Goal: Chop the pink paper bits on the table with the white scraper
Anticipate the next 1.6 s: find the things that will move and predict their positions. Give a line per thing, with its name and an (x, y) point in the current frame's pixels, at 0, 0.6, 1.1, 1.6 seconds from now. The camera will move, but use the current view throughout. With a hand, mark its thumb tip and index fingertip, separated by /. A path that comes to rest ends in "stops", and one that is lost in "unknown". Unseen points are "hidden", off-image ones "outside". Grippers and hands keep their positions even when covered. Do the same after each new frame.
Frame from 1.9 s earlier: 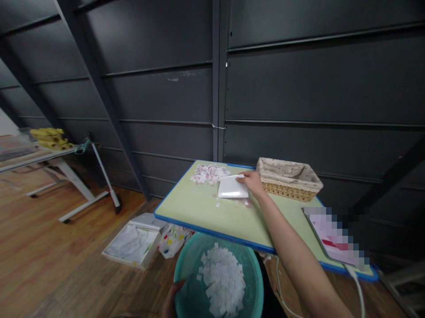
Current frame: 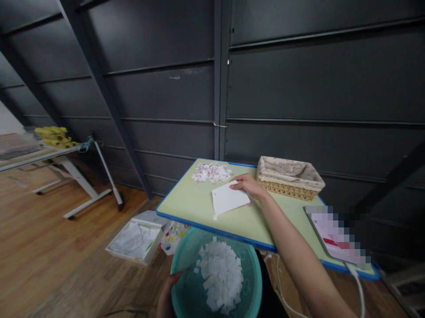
white scraper: (230, 198) (223, 206) (231, 179) (234, 185)
small white paper scrap: (215, 217) (210, 229) hidden hidden
right hand: (232, 189)/(229, 188) (225, 196)/(222, 194) (238, 173)/(237, 171) (240, 177)/(237, 175)

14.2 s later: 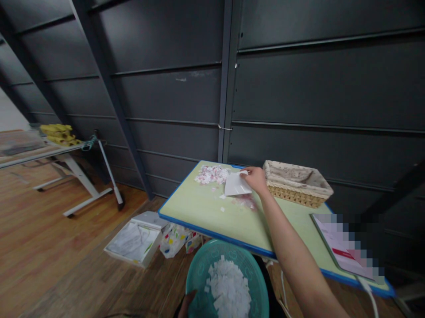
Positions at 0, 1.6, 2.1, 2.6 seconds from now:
white scraper: (237, 185) (241, 193) (243, 200) (242, 201)
right hand: (244, 175)/(241, 171) (246, 181)/(242, 178) (249, 187)/(245, 185) (251, 189)/(247, 187)

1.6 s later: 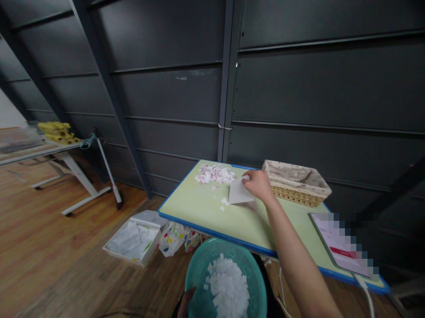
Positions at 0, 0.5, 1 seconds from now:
right hand: (246, 180)/(242, 177) (249, 186)/(245, 184) (250, 188)/(246, 186)

